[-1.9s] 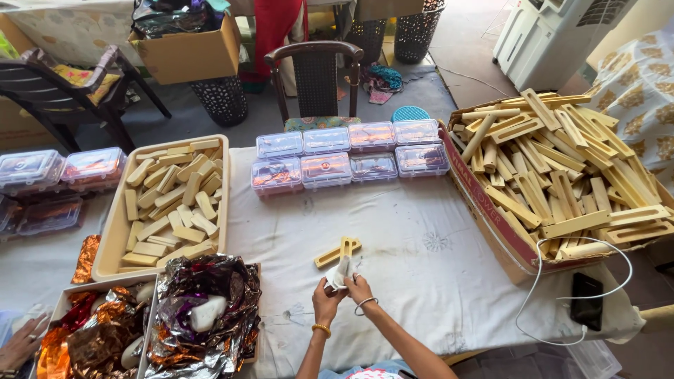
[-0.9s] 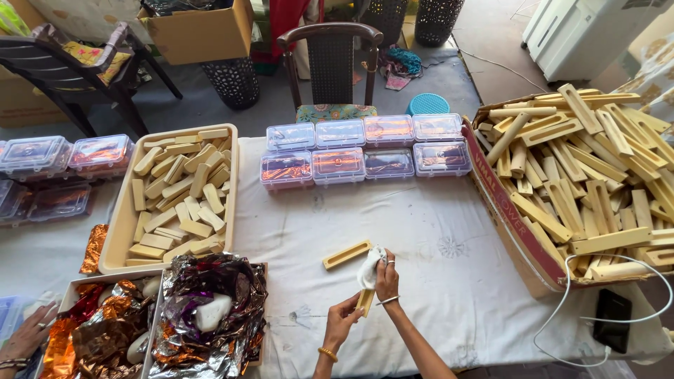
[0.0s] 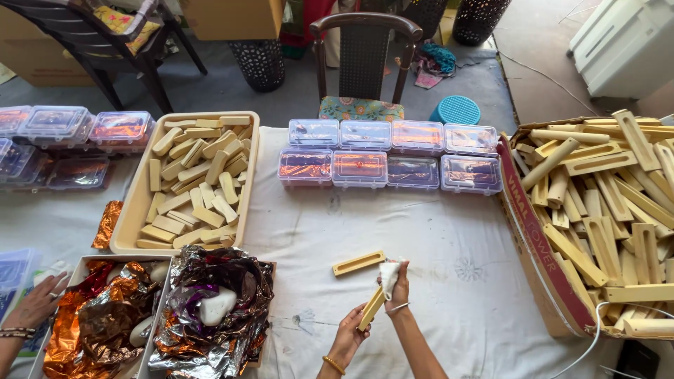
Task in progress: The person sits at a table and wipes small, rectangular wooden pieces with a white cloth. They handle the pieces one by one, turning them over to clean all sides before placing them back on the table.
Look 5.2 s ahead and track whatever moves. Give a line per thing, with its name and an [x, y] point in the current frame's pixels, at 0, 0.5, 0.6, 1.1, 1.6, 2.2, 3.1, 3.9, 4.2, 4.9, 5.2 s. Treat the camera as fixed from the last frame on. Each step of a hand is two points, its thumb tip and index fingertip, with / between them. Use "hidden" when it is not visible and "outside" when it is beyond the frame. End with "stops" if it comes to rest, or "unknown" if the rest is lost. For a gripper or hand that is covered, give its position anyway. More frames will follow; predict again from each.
slotted wooden piece: [375, 303] [376, 304] [377, 303] [383, 287] [367, 308] [375, 297] [375, 296] [387, 317] [383, 309] [363, 307] [369, 335]
white wiping cloth: [389, 276] [384, 278] [390, 275] [373, 289] [373, 288] [369, 299] [365, 294] [401, 296] [366, 313] [369, 337] [368, 344]
left hand: [362, 312]/[369, 304] [364, 312]/[362, 305] [363, 310]/[363, 305] [377, 318]/[369, 304] [363, 319]/[362, 326] [361, 314]/[362, 320] [358, 315]/[360, 320] [373, 332]/[375, 338] [369, 327]/[368, 334] [341, 308]/[341, 297] [359, 320]/[354, 301]
right hand: [405, 264]/[386, 262] [382, 269]/[377, 273] [388, 267]/[382, 270] [387, 280]/[372, 284] [390, 283]/[370, 285] [375, 297]/[375, 293] [376, 292]/[377, 293] [409, 292]/[407, 295] [374, 312]/[370, 311] [367, 332]/[376, 313] [363, 334]/[372, 315]

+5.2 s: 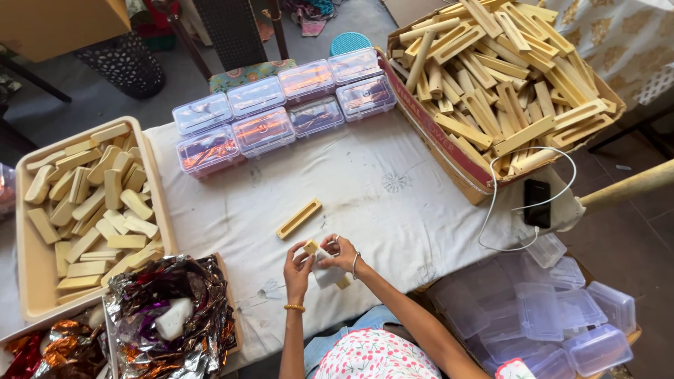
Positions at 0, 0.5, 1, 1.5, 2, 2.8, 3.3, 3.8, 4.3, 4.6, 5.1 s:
slotted wooden piece: [325, 263] [309, 253] [313, 248] [307, 256] [308, 261] [314, 250] [309, 257] [316, 247] [317, 249] [309, 252] [310, 259]
white wiping cloth: [327, 271] [329, 251] [327, 235] [312, 229] [315, 237] [292, 271] [310, 242] [301, 269] [302, 258] [330, 237] [325, 246]
left hand: [313, 255]/[303, 242] [303, 257]/[293, 241] [311, 256]/[304, 246] [302, 259]/[306, 261] [288, 264]/[305, 264] [273, 273]/[295, 264] [280, 269]/[301, 265] [296, 265]/[303, 267] [308, 263]/[299, 256] [301, 264]/[294, 256] [294, 264]/[300, 266]
right hand: [320, 264]/[323, 246] [325, 241]/[329, 233] [333, 227]/[331, 223] [316, 231]/[315, 224] [314, 255]/[309, 233] [299, 297]/[290, 269] [311, 254]/[303, 234] [308, 277]/[295, 260] [307, 265]/[296, 253] [334, 240]/[328, 234] [329, 247]/[322, 243]

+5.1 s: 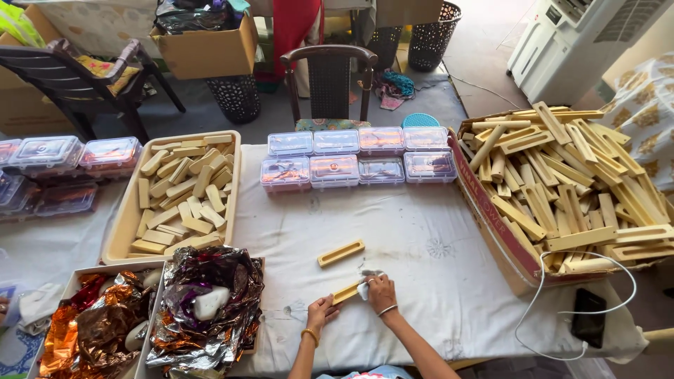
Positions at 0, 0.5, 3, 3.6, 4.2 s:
slotted wooden piece: [349, 292] [348, 296] [366, 292] stops
white wiping cloth: [366, 284] [366, 296] [370, 280] [382, 294] [372, 294]
left hand: [332, 292]/[337, 296] [334, 295]/[337, 298] [326, 368]/[364, 376] [319, 280]/[354, 278] [316, 280]/[346, 277]
right hand: [370, 286]/[364, 280] [371, 297]/[364, 288] [369, 295]/[367, 280] [379, 295]/[380, 284] [363, 307]/[363, 298]

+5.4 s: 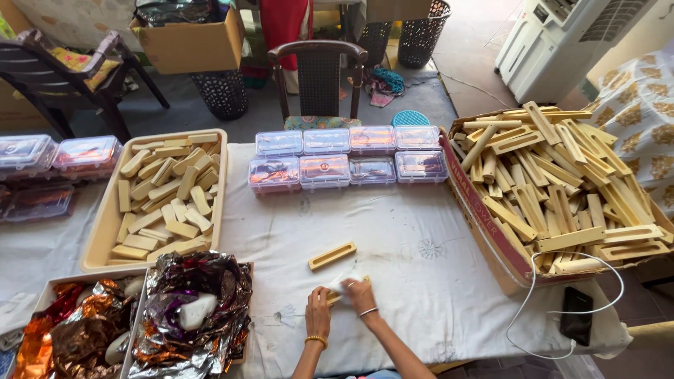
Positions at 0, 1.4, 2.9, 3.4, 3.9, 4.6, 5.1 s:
slotted wooden piece: [345, 292] [332, 272] [340, 271] [340, 270] [335, 273] stops
white wiping cloth: [343, 287] [335, 268] [343, 285] [344, 272] [339, 270] [333, 269] [337, 273]
left hand: [331, 302]/[328, 289] [330, 273]/[328, 260] [331, 276]/[337, 258] [336, 276]/[339, 260] [334, 272]/[333, 264] [328, 273]/[326, 261] [332, 275]/[332, 260]
right hand: [347, 289]/[342, 278] [337, 271]/[336, 258] [347, 283]/[343, 272] [346, 274]/[340, 264] [342, 278]/[340, 271] [333, 276]/[330, 266] [337, 270]/[336, 265]

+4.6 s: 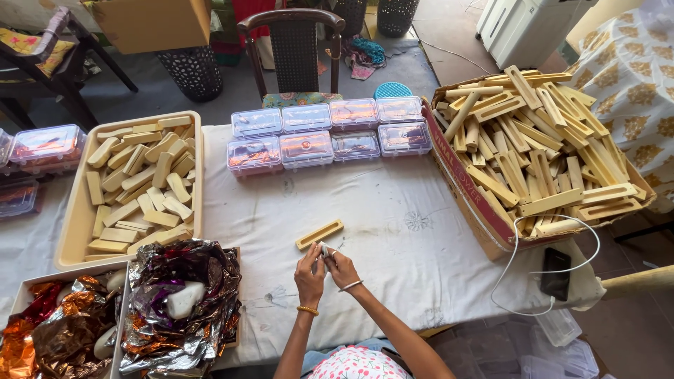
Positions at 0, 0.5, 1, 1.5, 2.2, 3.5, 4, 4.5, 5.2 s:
slotted wooden piece: [323, 257] [328, 257] [322, 257] [325, 259] [351, 276] [342, 263] [338, 253] [330, 246] [336, 270]
white wiping cloth: [326, 252] [331, 255] [327, 257] [329, 258] [358, 239] [356, 239] [336, 263] [331, 258] [354, 247]
left hand: [321, 257]/[319, 244] [326, 258]/[325, 243] [320, 259]/[312, 242] [321, 265]/[318, 255] [354, 277]/[349, 273] [342, 271]/[345, 280] [340, 272]/[343, 278] [333, 268]/[337, 280] [329, 266]/[333, 281]
right hand: [327, 258]/[323, 249] [331, 252]/[330, 247] [328, 260]/[326, 250] [331, 257]/[328, 245] [348, 257]/[345, 247] [367, 232]/[351, 237] [337, 247]/[327, 258] [325, 243]/[325, 252] [351, 234]/[347, 243]

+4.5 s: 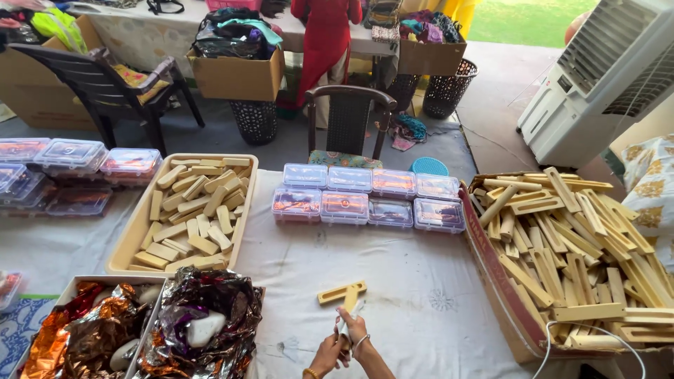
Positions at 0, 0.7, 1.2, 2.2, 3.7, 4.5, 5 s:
slotted wooden piece: [348, 311] [349, 338] [354, 310] [366, 340] [344, 308] [342, 333] [349, 330]
white wiping cloth: [347, 323] [371, 316] [349, 324] [383, 320] [346, 344] [365, 322] [374, 317]
left hand: [347, 335]/[349, 349] [343, 332]/[344, 349] [349, 332]/[354, 348] [353, 343]/[354, 371] [327, 326]/[326, 322] [323, 328]/[326, 334] [340, 333]/[337, 329]
right hand: [344, 307]/[342, 316] [370, 302]/[364, 310] [365, 307]/[345, 311] [406, 311]/[378, 313] [338, 320]/[338, 327] [357, 311]/[365, 314] [372, 304]/[367, 311]

